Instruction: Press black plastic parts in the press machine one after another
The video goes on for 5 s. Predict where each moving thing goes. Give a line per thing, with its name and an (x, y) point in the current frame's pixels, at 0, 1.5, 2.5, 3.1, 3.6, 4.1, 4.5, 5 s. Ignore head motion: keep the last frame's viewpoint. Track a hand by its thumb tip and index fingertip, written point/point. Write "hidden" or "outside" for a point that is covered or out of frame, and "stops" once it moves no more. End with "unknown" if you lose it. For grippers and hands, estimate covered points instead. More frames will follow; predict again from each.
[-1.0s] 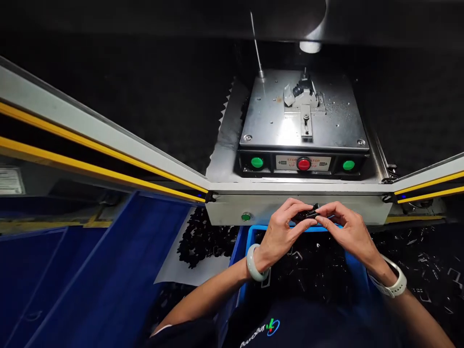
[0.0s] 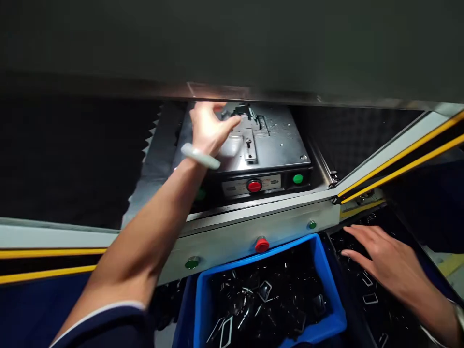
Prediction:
black plastic housing: (243, 113) hidden hidden (256, 150) hidden hidden hidden hidden
black plastic housing: hidden hidden (252, 247) (222, 105) (236, 114) (236, 114) hidden hidden
left hand: (235, 129)/(229, 120) (245, 314)/(250, 285) (255, 246)/(256, 238) (219, 95)/(216, 100) (198, 184)/(202, 181) (190, 259)/(187, 246) (245, 289)/(259, 284) (254, 286)/(254, 280)
right hand: (342, 248)/(341, 228) (299, 263)/(298, 262) (263, 240)/(263, 239) (246, 157)/(250, 137) (333, 241)/(331, 230) (313, 222)/(319, 222) (305, 267)/(301, 273) (300, 273)/(303, 274)

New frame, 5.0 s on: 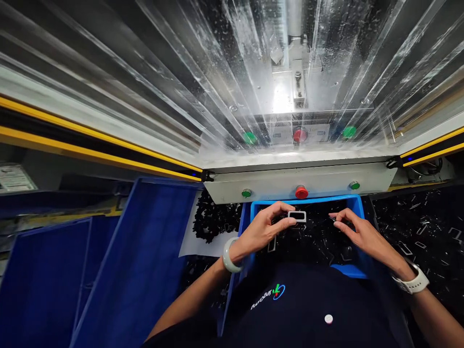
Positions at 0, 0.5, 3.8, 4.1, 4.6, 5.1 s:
small rectangular plastic insert: (333, 219) (316, 213) hidden hidden hidden hidden
left hand: (297, 219)/(295, 216) (292, 203)/(295, 209) (263, 203)/(262, 192) (294, 226)/(299, 223) (309, 258)/(309, 244) (292, 223)/(296, 219)
right hand: (335, 223)/(337, 226) (322, 213)/(321, 211) (356, 198)/(354, 192) (332, 222)/(329, 222) (325, 217)/(324, 217) (335, 222)/(332, 214)

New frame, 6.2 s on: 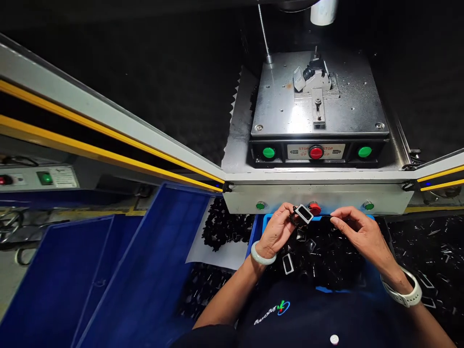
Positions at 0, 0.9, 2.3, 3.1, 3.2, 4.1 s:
black plastic housing: (302, 215) (310, 208) (314, 67) stops
small rectangular plastic insert: (327, 217) (319, 207) hidden hidden hidden hidden
left hand: (297, 210)/(291, 213) (301, 206)/(310, 208) (275, 156)/(281, 154) (283, 225)/(282, 226) (290, 234)/(284, 232) (296, 233)/(288, 216)
right hand: (331, 219)/(331, 218) (323, 212)/(321, 213) (400, 228)/(398, 214) (342, 228)/(345, 230) (331, 236)/(336, 239) (336, 223)/(337, 224)

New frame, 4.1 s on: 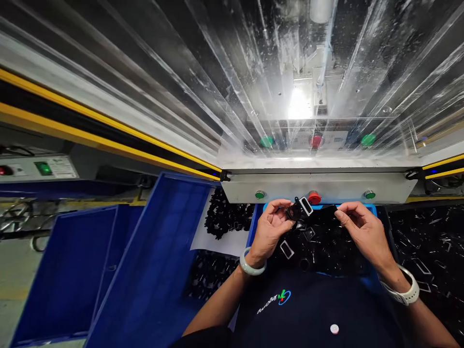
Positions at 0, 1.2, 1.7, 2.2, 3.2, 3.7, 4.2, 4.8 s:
black plastic housing: (316, 41) (316, 41) (320, 28) hidden hidden hidden hidden hidden
black plastic housing: (301, 208) (304, 179) (291, 47) (315, 40) stops
black plastic housing: hidden hidden hidden hidden hidden (284, 216) (284, 216) (299, 209)
left hand: (296, 221)/(288, 205) (303, 182)/(303, 176) (285, 37)/(287, 45) unknown
right hand: (336, 212)/(337, 213) (315, 184)/(315, 185) (301, 29)/(317, 27) (406, 217)/(410, 189) (348, 216)/(351, 214) (343, 222)/(347, 224) (339, 227)/(340, 225) (316, 216)/(319, 213)

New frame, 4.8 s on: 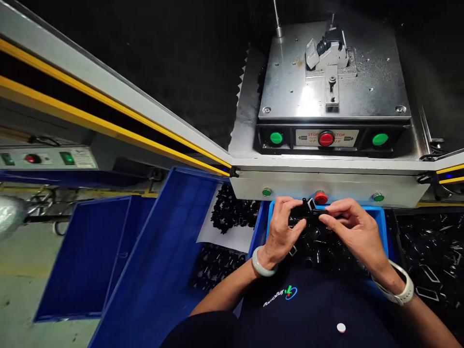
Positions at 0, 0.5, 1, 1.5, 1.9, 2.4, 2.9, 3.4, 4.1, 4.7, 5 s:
black plastic housing: (329, 40) (329, 40) (344, 22) hidden hidden hidden hidden hidden hidden hidden hidden
black plastic housing: (305, 208) (310, 174) (319, 110) (329, 42) (329, 42) (329, 42) (329, 42) (329, 42) (329, 42) (399, 138) hidden
black plastic housing: hidden hidden hidden hidden hidden hidden hidden (312, 214) (305, 156) (326, 29) (328, 42)
left hand: (299, 216)/(301, 204) (312, 171)/(314, 166) unknown
right hand: (324, 216)/(327, 213) (320, 171)/(321, 172) (325, 23)/(343, 27) (403, 215)/(403, 197) (385, 197)/(383, 197) (356, 225)/(357, 223) (369, 232)/(363, 226) (350, 221)/(350, 218) (329, 119)/(331, 118) (383, 150)/(388, 120) (429, 224)/(440, 194)

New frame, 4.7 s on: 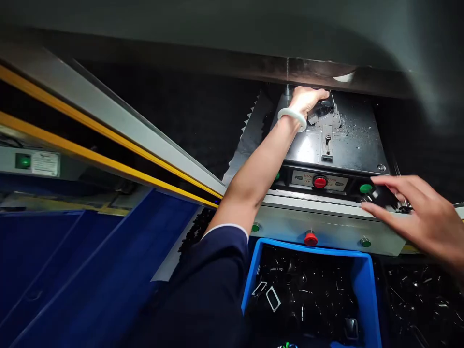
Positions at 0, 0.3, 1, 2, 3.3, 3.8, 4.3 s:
black plastic housing: (324, 102) (325, 110) (325, 110) (325, 110) (325, 110) (350, 132) hidden
black plastic housing: (273, 299) (273, 299) (273, 299) (283, 303) (299, 223) (318, 100) (332, 113)
left hand: (326, 93)/(322, 96) (315, 122)/(315, 114) (256, 225)/(258, 213) (284, 318)/(296, 279) (308, 223)/(307, 216) (317, 89)/(315, 96) (297, 161)/(300, 159)
right hand: (370, 207)/(373, 180) (414, 280)/(419, 250) (372, 242)/(370, 239) (320, 276)/(321, 266) (318, 206)/(316, 204) (334, 137)/(342, 123) (383, 260)/(382, 247)

